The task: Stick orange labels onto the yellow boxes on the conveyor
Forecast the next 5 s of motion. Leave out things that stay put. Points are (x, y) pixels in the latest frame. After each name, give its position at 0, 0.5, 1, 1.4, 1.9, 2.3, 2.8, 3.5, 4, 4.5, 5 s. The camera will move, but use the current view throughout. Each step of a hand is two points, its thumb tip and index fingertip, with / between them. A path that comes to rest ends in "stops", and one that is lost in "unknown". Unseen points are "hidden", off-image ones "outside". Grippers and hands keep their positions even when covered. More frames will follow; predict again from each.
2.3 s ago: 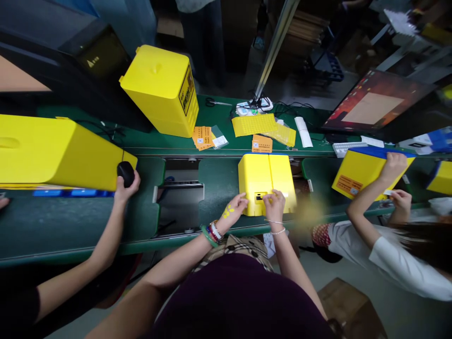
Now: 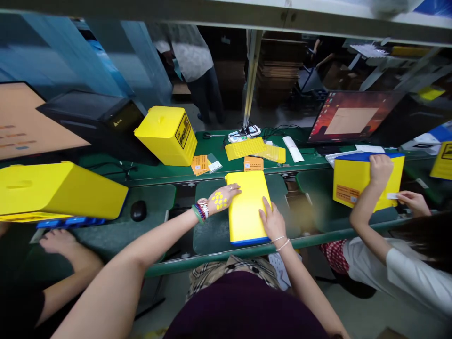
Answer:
orange label with QR code: hidden hidden hidden (253, 164) (254, 161) (251, 180) (252, 196) (241, 199) (259, 188) (236, 205) (244, 190)
white backing paper: hidden hidden hidden hidden hidden hidden hidden (217, 209) (211, 233) (215, 227) (215, 227)
left hand: (232, 198)/(243, 192) (260, 197)/(263, 184) (258, 194)/(261, 183) (259, 193)/(261, 182) (257, 187)/(257, 180) (245, 179)/(246, 184) (242, 204)/(243, 209) (204, 218)/(206, 219) (203, 232)/(202, 229) (220, 212)/(229, 205) (230, 194)/(229, 197)
right hand: (261, 210)/(264, 198) (267, 185)/(265, 180) (253, 170)/(250, 169) (254, 169)/(253, 170) (254, 157)/(255, 159) (262, 189)/(256, 188) (254, 210)/(249, 208) (257, 198)/(258, 200) (261, 194)/(262, 193) (255, 203)/(256, 202) (260, 192)/(261, 194)

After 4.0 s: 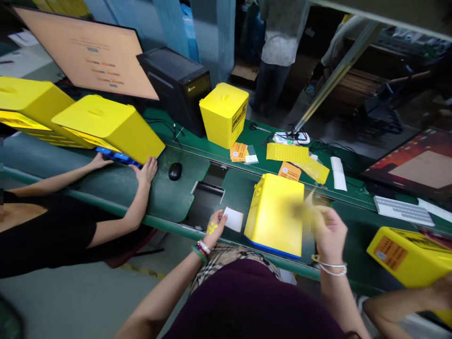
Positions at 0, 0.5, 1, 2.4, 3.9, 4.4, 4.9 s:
yellow box with blue base: (276, 216) (276, 216) (276, 216) (276, 216) (250, 203) (272, 206) (279, 208)
orange label with QR code: (309, 202) (276, 208) (287, 196) (286, 190) (234, 177) hidden hidden
left hand: (227, 216)/(225, 212) (262, 209)/(269, 205) (273, 194)/(268, 196) (271, 190)/(269, 192) (229, 178)/(226, 175) (248, 179)/(257, 186) (255, 192)/(257, 194)
right hand: (311, 211)/(310, 210) (296, 215)/(295, 213) (304, 206)/(302, 208) (298, 199)/(298, 200) (284, 193)/(277, 193) unknown

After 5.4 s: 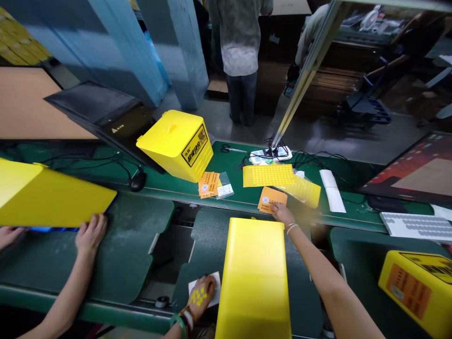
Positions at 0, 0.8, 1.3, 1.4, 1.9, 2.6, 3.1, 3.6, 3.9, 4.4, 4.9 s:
orange label with QR code: (273, 201) (239, 318) outside outside outside outside (207, 328) (244, 331) outside (254, 311) (264, 269)
white backing paper: (205, 290) outside stops
white backing paper: hidden hidden hidden hidden hidden (172, 332) (199, 290) (197, 305) (194, 337) stops
left hand: (215, 282)/(217, 286) (215, 328)/(219, 334) outside outside outside outside (176, 312)/(178, 317) (186, 307)/(189, 291) outside/(223, 324) (231, 310)/(239, 282) (244, 262)/(242, 260)
right hand: (274, 212)/(270, 207) (263, 321)/(247, 318) outside outside outside outside (242, 320)/(246, 313) outside/(269, 330) outside (283, 303)/(282, 304) (284, 270)/(286, 271)

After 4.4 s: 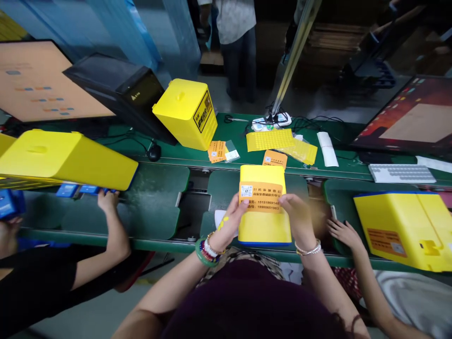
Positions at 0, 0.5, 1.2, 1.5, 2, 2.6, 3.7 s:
orange label with QR code: (261, 198) (266, 186) (264, 183) stops
left hand: (247, 199)/(250, 191) (252, 185)/(251, 186) (249, 181)/(247, 185) stops
right hand: (281, 199)/(280, 203) (281, 188)/(283, 191) (279, 183)/(280, 186) stops

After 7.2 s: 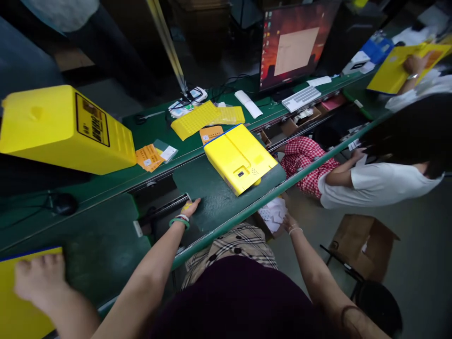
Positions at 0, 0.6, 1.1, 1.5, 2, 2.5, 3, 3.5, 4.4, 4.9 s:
yellow box with blue base: (239, 159) (290, 132) stops
yellow box with blue base: (25, 297) (25, 297) (163, 209) (178, 212) (179, 210) (181, 211) (175, 208) (153, 227) (163, 223) (175, 211)
orange label with QR code: (210, 134) (210, 134) (210, 134) (211, 137) (210, 137) (211, 138) (198, 150) (177, 205) (46, 246) (115, 225)
green conveyor tray: (226, 188) (276, 150) stops
left hand: (200, 198)/(195, 200) (242, 180)/(240, 176) (140, 215)/(129, 215) (154, 220)/(137, 224) (153, 220)/(137, 224) (153, 220)/(137, 224) (156, 207)/(140, 207) (173, 208)/(184, 204) (108, 237)/(84, 235) unknown
right hand: (281, 210)/(282, 210) (250, 197)/(251, 197) (216, 147)/(210, 142) (218, 143)/(215, 144) (218, 143)/(214, 143) (220, 143)/(215, 144) (208, 142)/(205, 143) (208, 194)/(199, 200) (150, 243)/(156, 240) (205, 210)/(209, 194)

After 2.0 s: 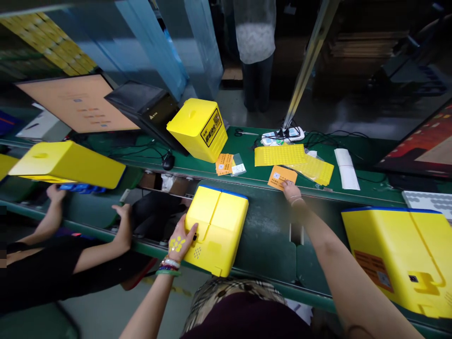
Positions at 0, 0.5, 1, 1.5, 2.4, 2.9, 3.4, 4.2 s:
yellow box with blue base: (215, 229) (216, 230) (213, 232) (188, 256) (198, 238) (212, 226) (237, 226) (246, 238)
orange label with QR code: (282, 178) (283, 179) (264, 190) (215, 255) (145, 200) (177, 206) (199, 209) (213, 222)
left hand: (195, 223)/(187, 215) (195, 224)/(186, 215) (203, 223)/(195, 211) (210, 259)/(220, 254) (167, 219)/(160, 205) unknown
right hand: (285, 188)/(282, 184) (287, 190)/(282, 186) (278, 191)/(274, 188) (244, 269)/(233, 266) (177, 268)/(183, 266) (232, 254)/(245, 239) (251, 249)/(264, 237) (215, 259)/(216, 261)

